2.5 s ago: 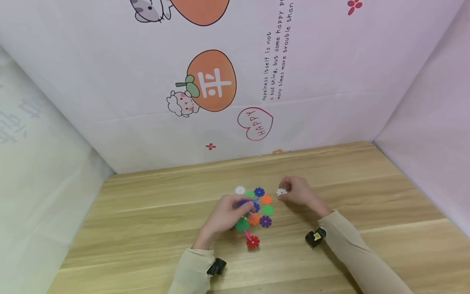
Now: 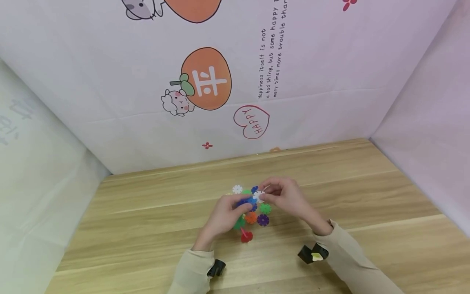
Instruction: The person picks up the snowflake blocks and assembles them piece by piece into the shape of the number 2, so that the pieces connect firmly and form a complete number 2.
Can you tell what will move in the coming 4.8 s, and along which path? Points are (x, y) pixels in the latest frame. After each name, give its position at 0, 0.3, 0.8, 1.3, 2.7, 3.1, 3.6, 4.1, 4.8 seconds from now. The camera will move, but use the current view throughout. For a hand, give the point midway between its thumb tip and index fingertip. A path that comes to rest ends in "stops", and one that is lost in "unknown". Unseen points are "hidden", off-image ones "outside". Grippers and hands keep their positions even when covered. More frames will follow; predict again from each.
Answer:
white snowflake block: (258, 196) (257, 196) (256, 196) (254, 196) (252, 199) (251, 202) stops

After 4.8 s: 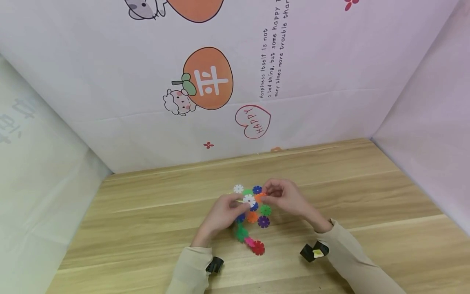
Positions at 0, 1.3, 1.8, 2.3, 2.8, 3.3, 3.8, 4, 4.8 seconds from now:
white snowflake block: (249, 200) (250, 200) (249, 202) (244, 205) (241, 204) (240, 205) stops
orange snowflake block: (259, 197) (259, 198) (257, 199) (255, 204) (252, 201) (250, 203) (248, 204) stops
right hand: (266, 198) (265, 201) (263, 202) (260, 206) (262, 200) (269, 198) (268, 207) stops

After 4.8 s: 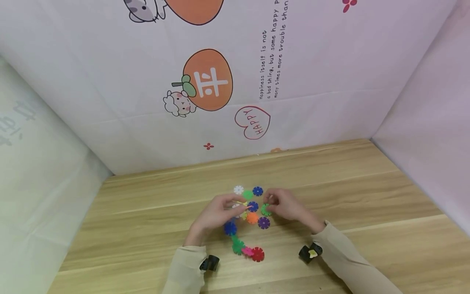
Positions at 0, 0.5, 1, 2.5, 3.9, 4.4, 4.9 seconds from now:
light green snowflake block: (265, 210) (260, 202) (257, 205) (255, 204) (251, 204) stops
right hand: (270, 207) (266, 201) (262, 202) (260, 203) (265, 200) (265, 215) (264, 222)

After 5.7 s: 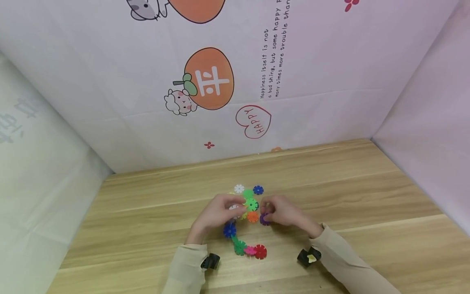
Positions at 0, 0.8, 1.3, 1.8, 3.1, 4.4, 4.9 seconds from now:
multicolored snowflake block chain: (229, 230) (230, 231) (230, 232) (229, 233) (224, 236) (220, 238) (217, 238)
white snowflake block: (234, 208) hidden hidden hidden (230, 220) (225, 222) (222, 222)
light green snowflake block: (251, 204) (250, 203) (250, 205) (250, 206) (244, 209) (240, 211) (239, 211)
purple snowflake block: (264, 219) (261, 198) (260, 201) (259, 202) hidden hidden hidden
right hand: (268, 216) (267, 200) (264, 203) (263, 204) (261, 206) (263, 191) (265, 192)

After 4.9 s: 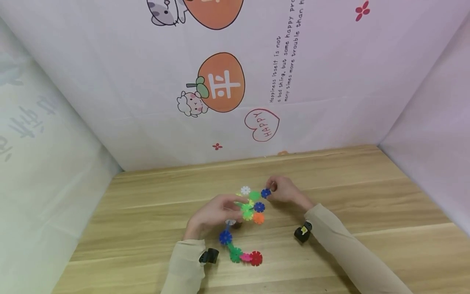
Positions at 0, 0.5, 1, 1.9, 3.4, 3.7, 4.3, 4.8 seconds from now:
blue snowflake block: (266, 193) (268, 192) (265, 191) (265, 198) (263, 197) (262, 199) stops

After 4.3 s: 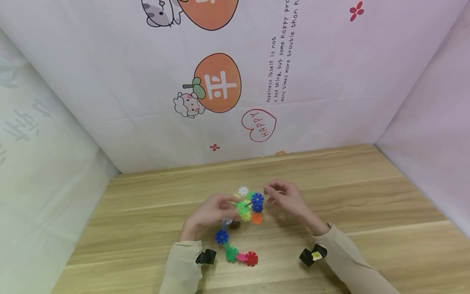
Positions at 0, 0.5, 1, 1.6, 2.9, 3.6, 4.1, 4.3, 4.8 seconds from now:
blue snowflake block: (258, 207) (258, 207) (258, 207) hidden (261, 203) (264, 192) (262, 194) stops
right hand: (269, 188) (269, 188) (264, 196) (261, 205) (268, 201) (270, 190) (268, 192) (268, 194) (267, 199)

